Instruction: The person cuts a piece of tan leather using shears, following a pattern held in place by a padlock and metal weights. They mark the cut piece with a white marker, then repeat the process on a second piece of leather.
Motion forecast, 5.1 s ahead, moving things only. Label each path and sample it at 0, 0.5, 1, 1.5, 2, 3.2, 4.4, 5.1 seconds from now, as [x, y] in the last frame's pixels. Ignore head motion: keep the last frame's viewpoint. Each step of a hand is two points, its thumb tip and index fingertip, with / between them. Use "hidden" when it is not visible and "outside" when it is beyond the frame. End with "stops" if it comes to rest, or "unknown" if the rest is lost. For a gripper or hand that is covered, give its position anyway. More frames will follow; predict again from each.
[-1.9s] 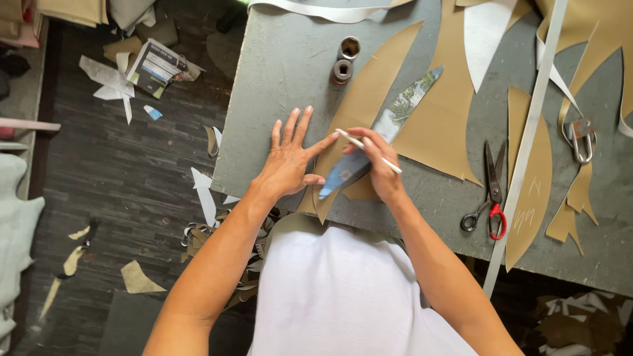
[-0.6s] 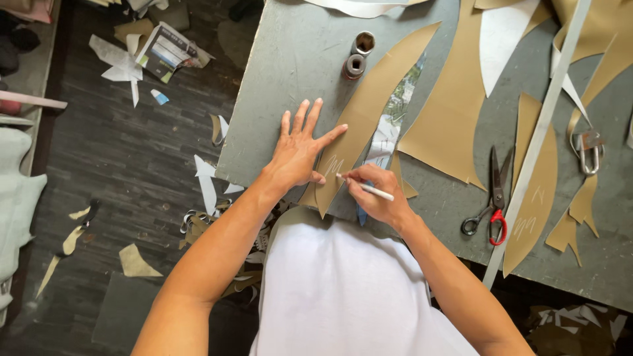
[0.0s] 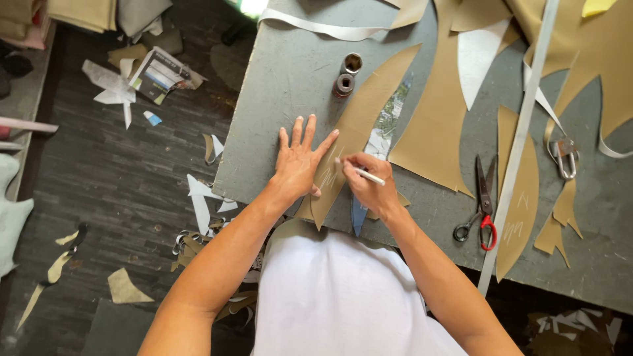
white marker pencil: [362, 173] [395, 180] [440, 209] [411, 163] [547, 300] hidden outside hidden
blue printed paper pattern: [380, 143] [380, 143] [380, 143] [368, 152] [488, 236] outside outside hidden
long metal ruler: [520, 138] [520, 138] [520, 138] [520, 138] [520, 138] outside outside outside
left hand: [314, 197]/[335, 129] [321, 193]/[343, 126] [321, 190]/[323, 174] [222, 147]/[214, 123] [351, 195]/[364, 180] [426, 212]/[438, 192] unknown
right hand: [347, 159]/[344, 156] [366, 175]/[362, 172] [408, 192]/[401, 185] [377, 163]/[384, 138] [519, 270]/[518, 271] outside outside unknown

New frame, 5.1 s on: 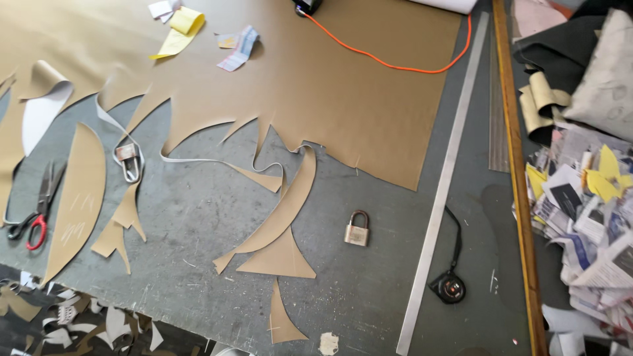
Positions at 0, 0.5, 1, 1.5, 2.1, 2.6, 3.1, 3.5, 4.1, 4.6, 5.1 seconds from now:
white marker pencil: hidden hidden [538, 255] [206, 229] [181, 208] [178, 207] [114, 199] stops
red and black shears: [42, 210] [42, 210] [42, 210] [42, 210] [42, 210] [42, 210] [42, 210] [21, 194] [69, 212] outside outside
left hand: [151, 333]/[144, 322] outside/[149, 354] [164, 349]/[164, 344] outside [42, 293]/[54, 284] outside outside outside outside outside outside

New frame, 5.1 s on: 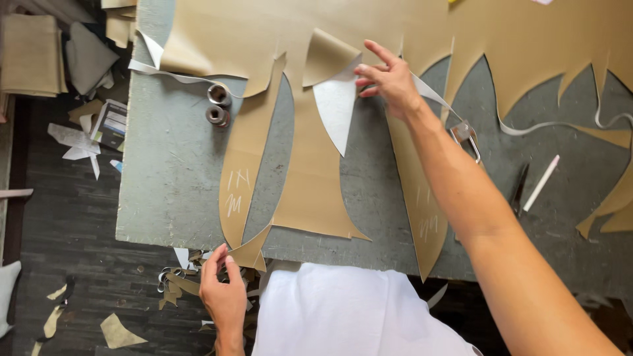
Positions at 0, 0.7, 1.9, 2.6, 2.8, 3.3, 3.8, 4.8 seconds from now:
white leaf-shaped paper pattern: [336, 104] [329, 108] [335, 125] [329, 122] [328, 118] [330, 123] [333, 123] [338, 125]
left hand: [228, 256]/[223, 244] [272, 193]/[271, 178] [328, 162]/[310, 136] [345, 187]/[336, 146] [349, 184]/[342, 146] [340, 185]/[340, 151] [337, 190]/[339, 155] [331, 195]/[326, 162]
right hand: [364, 70]/[368, 46] [330, 150]/[324, 138] [377, 203]/[373, 191] [377, 227]/[376, 214] [357, 228]/[361, 215] [353, 229]/[365, 213] [354, 229]/[365, 213] [360, 224]/[372, 209]

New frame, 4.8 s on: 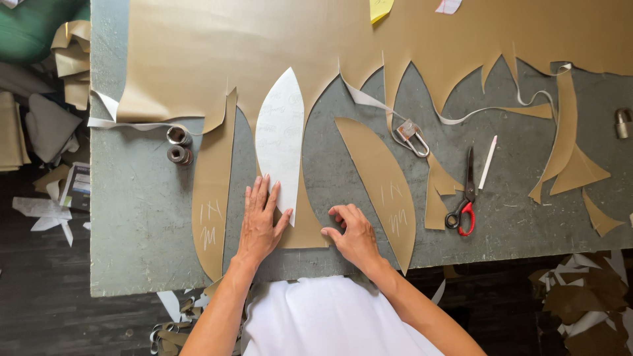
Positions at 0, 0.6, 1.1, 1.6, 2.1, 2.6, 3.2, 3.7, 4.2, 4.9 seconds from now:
white leaf-shaped paper pattern: [280, 143] [279, 138] [278, 104] outside [241, 52] stops
curved tan leather piece with white backing: [382, 188] [382, 188] [375, 191] [367, 194] [302, 148] [258, 152] [275, 151] [273, 152] [275, 154] [276, 159]
left hand: [290, 210]/[277, 180] [294, 214]/[276, 181] [276, 163]/[273, 146] [263, 39]/[240, 5] [262, 209]/[277, 201] [275, 202]/[272, 190] [286, 200]/[275, 189] [277, 212]/[260, 193] [279, 213]/[261, 194] [278, 217]/[260, 197]
right hand: [324, 231]/[332, 214] [404, 207]/[418, 195] [391, 219]/[400, 204] [384, 218]/[388, 206] [294, 179]/[289, 156] [313, 226]/[310, 209] [323, 222]/[321, 207] [323, 217]/[322, 201] [333, 215]/[333, 201] [338, 212]/[334, 207]

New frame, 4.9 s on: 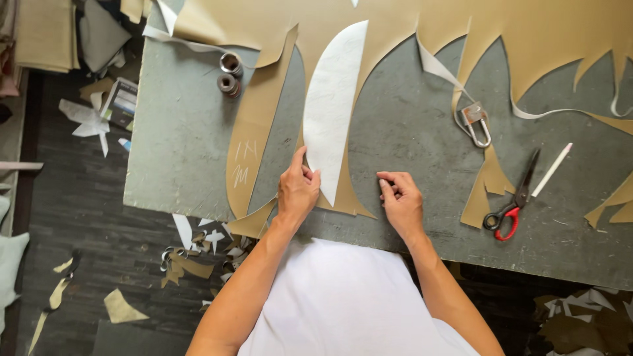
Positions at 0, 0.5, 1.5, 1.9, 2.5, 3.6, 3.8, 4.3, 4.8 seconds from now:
long-shackle padlock: [476, 123] [476, 123] [472, 106] [473, 117] [413, 106] [333, 111] stops
shiny metal socket weight: [230, 64] [230, 64] [230, 64] [230, 64] [230, 64] [230, 64] [239, 68] [242, 82] [360, 38]
dark metal socket weight: [228, 85] [228, 85] [228, 85] [228, 85] [228, 85] [228, 85] [241, 83] [251, 108] [354, 47]
left hand: [318, 172]/[304, 148] [317, 172]/[303, 147] [319, 171]/[318, 153] [319, 170]/[318, 153] [322, 170]/[320, 151] [257, 94]/[239, 70] [253, 78]/[234, 54] [260, 85]/[239, 64] [372, 49]/[358, 29]
right hand: [381, 182]/[378, 176] [380, 180]/[377, 174] [459, 108]/[480, 102] [465, 118]/[478, 105] [402, 127]/[412, 101] [443, 156]/[447, 142] [518, 196]/[525, 186] [520, 208]/[536, 200] [512, 207]/[525, 201]

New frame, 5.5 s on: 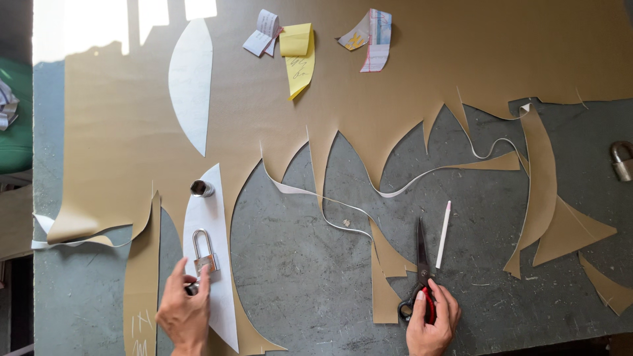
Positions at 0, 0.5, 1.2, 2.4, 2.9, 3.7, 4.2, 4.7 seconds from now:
red and black shears: [422, 274] [420, 278] [408, 280] [390, 281] [394, 275] outside outside outside
long-shackle padlock: [205, 254] [205, 254] [205, 254] [205, 254] [202, 239] [193, 237] stops
dark metal socket weight: [191, 288] [202, 288] [204, 296] [203, 302] stops
left hand: [205, 268]/[185, 258] [218, 272]/[193, 259] [220, 292]/[177, 267] [206, 208]/[186, 184] [206, 257]/[201, 233] [196, 275]/[188, 248] [205, 323]/[205, 282] [210, 322]/[204, 294]
right hand: [419, 294]/[430, 284] [420, 293]/[431, 282] [420, 290]/[429, 279] [394, 298]/[408, 282] [398, 304]/[413, 284] outside outside outside

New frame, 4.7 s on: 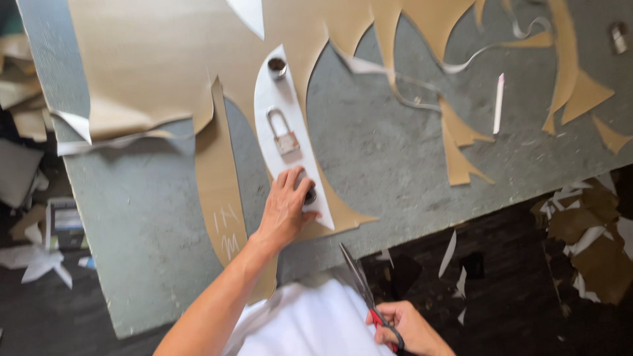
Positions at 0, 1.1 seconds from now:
red and black shears: [369, 299] [359, 277]
right hand: [373, 337]/[371, 326] [349, 311]/[354, 299]

